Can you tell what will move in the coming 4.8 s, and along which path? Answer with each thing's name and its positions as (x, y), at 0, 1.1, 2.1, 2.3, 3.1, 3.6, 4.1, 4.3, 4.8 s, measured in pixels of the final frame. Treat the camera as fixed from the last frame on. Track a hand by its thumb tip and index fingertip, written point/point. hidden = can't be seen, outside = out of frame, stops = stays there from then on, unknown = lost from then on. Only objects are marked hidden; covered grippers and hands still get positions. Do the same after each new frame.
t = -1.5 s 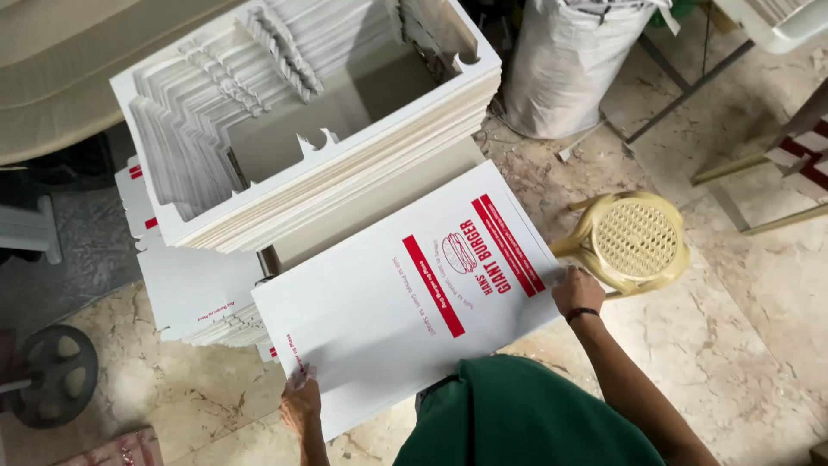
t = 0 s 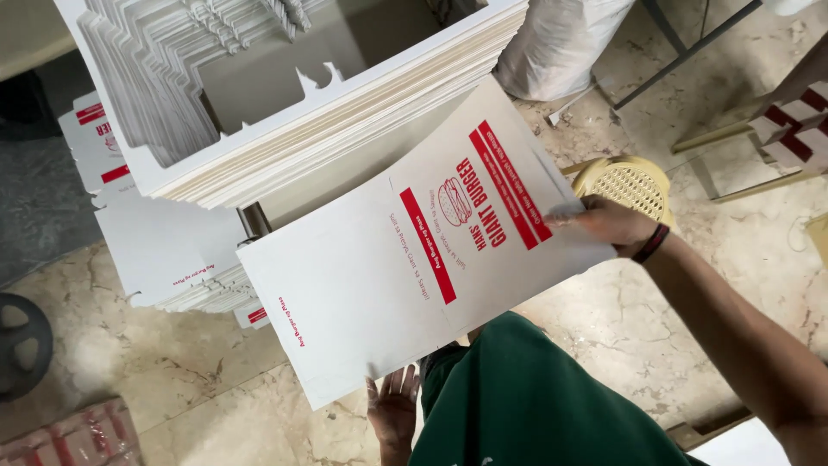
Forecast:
bunch of white printed burger box blanks: (417, 246) (410, 282) (426, 270) (426, 264) (436, 241) (416, 272) stops
left hand: (367, 378)/(394, 367) (419, 371)/(419, 366) (544, 270)/(517, 223) (501, 211)/(480, 169) (511, 244)/(501, 204) (515, 243)/(499, 223) (484, 245)/(499, 205) (481, 248)/(499, 212) (478, 258)/(507, 230)
right hand: (547, 216)/(537, 229) (598, 291)/(564, 290) (569, 296)/(568, 302) (582, 266)/(572, 277) (515, 196)/(530, 201) (514, 203)/(515, 197) (496, 186)/(501, 182) (480, 195)/(482, 187) (579, 204)/(598, 190)

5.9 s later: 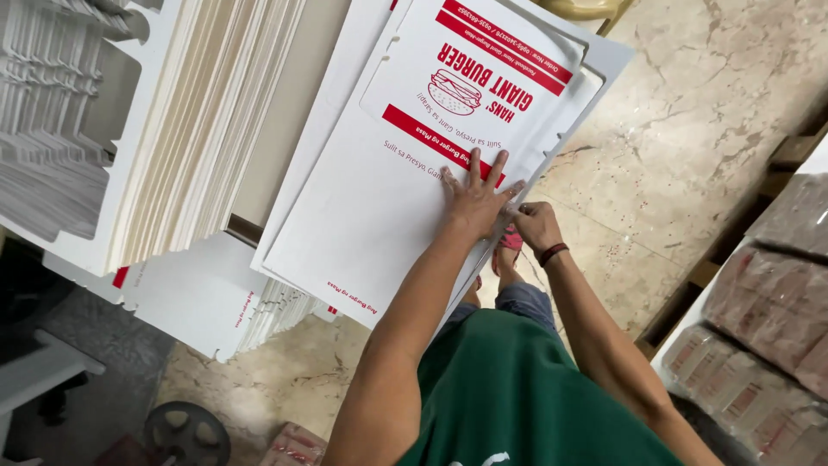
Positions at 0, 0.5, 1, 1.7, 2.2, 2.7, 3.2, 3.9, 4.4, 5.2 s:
bunch of white printed burger box blanks: (420, 162) (423, 161) (423, 159) (422, 179) (424, 178) (423, 184) (416, 180) (419, 196) (418, 183) (425, 179)
left hand: (481, 220)/(519, 184) (480, 224)/(506, 171) (484, 218)/(504, 163) (466, 221)/(471, 180) (404, 324)/(412, 266) (401, 335)/(412, 277) (395, 323)/(413, 275) (389, 310)/(416, 284) (357, 307)/(360, 247) (357, 233)/(345, 197)
right hand: (509, 214)/(513, 224) (500, 213)/(509, 207) (508, 231)/(510, 236) (501, 208)/(520, 231) (463, 291)/(463, 286) (417, 344)/(424, 345) (407, 340)/(414, 351) (391, 353)/(398, 365) (397, 343)/(398, 355) (415, 366)/(417, 373)

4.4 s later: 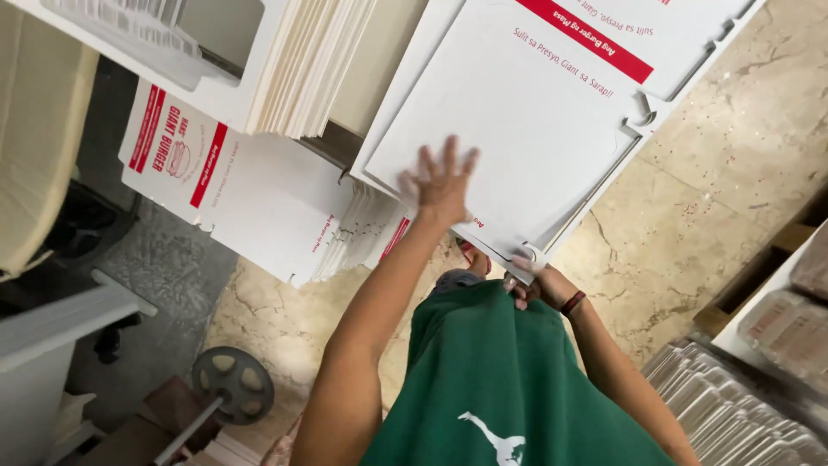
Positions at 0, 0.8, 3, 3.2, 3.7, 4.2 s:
bunch of white printed burger box blanks: (556, 71) (560, 71) (541, 132) (528, 114) (513, 122) (515, 97)
left hand: (466, 219)/(475, 153) (475, 135)/(464, 94) (513, 240)/(492, 226) (510, 225)/(505, 224) (632, 159)/(616, 150) (714, 41)/outside
right hand: (511, 257)/(506, 273) (519, 288)/(517, 298) outside outside (723, 62)/(733, 79) (720, 33)/(737, 33)

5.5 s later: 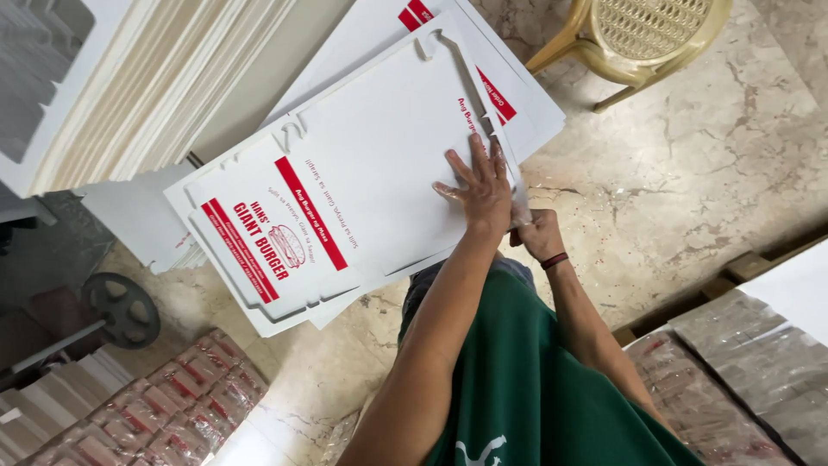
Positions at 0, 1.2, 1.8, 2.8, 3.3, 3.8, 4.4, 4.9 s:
bunch of white printed burger box blanks: (347, 194) (353, 183) (352, 187) (380, 184) (380, 188) stops
left hand: (494, 207)/(495, 149) (476, 208)/(479, 145) (424, 231)/(428, 185) (378, 273)/(383, 219) (369, 275)/(403, 251) (363, 271)/(391, 244) (373, 267)/(387, 232) (237, 299)/(226, 293)
right hand: (515, 200)/(511, 227) (507, 216)/(503, 241) (532, 217)/(507, 237) (395, 272)/(393, 299) (395, 276)/(396, 301) (374, 281)/(387, 292) (387, 282)/(389, 292) (498, 249)/(512, 253)

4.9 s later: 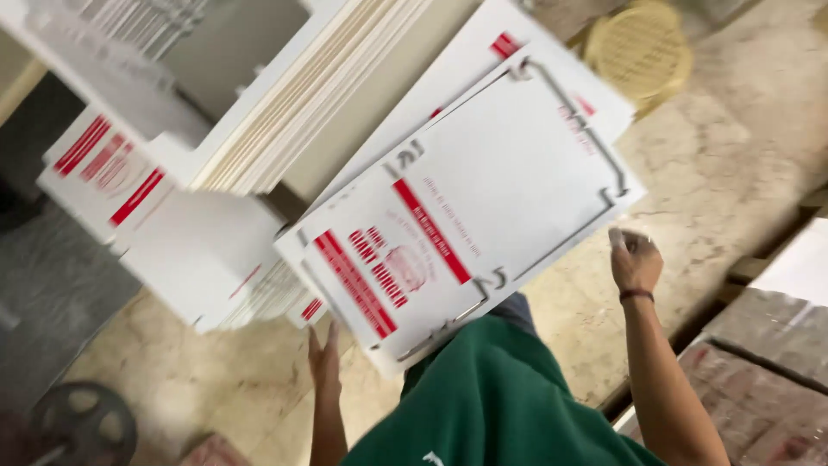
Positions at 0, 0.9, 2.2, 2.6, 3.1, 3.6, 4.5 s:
bunch of white cardboard offcut frames: hidden (507, 287) (573, 246) (573, 194) outside (355, 27) (348, 13)
left hand: (336, 319)/(310, 323) (359, 337)/(358, 342) (325, 403)/(304, 397) (297, 360)/(313, 377) outside (160, 124)/(136, 146) (239, 162)/(225, 135)
right hand: (605, 225)/(612, 232) (604, 158)/(610, 156) outside outside outside outside outside

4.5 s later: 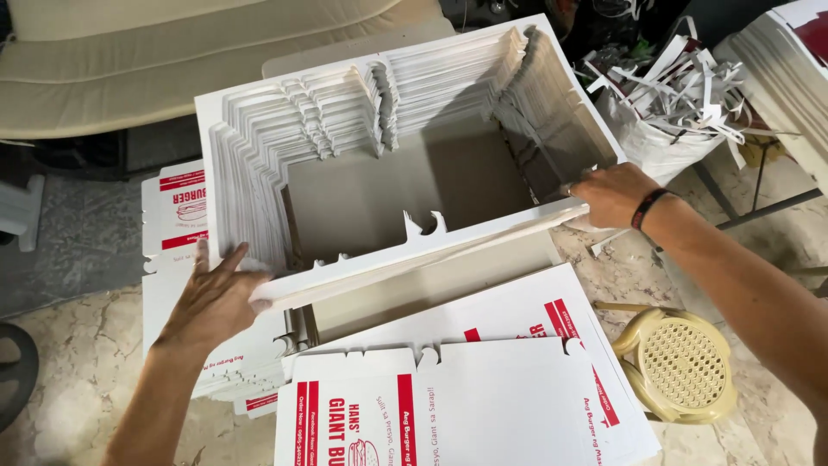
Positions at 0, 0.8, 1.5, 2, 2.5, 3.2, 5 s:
bunch of white printed burger box blanks: (442, 414) (443, 428) outside outside (179, 407) (175, 256) (193, 306)
left hand: (272, 309)/(279, 277) outside/(288, 457) outside outside (37, 376)/(52, 359) (87, 192)/(77, 160) (313, 390)/(309, 379)
right hand: (574, 221)/(578, 198) (569, 418)/(596, 396) outside outside outside (224, 353)/(225, 368) unknown

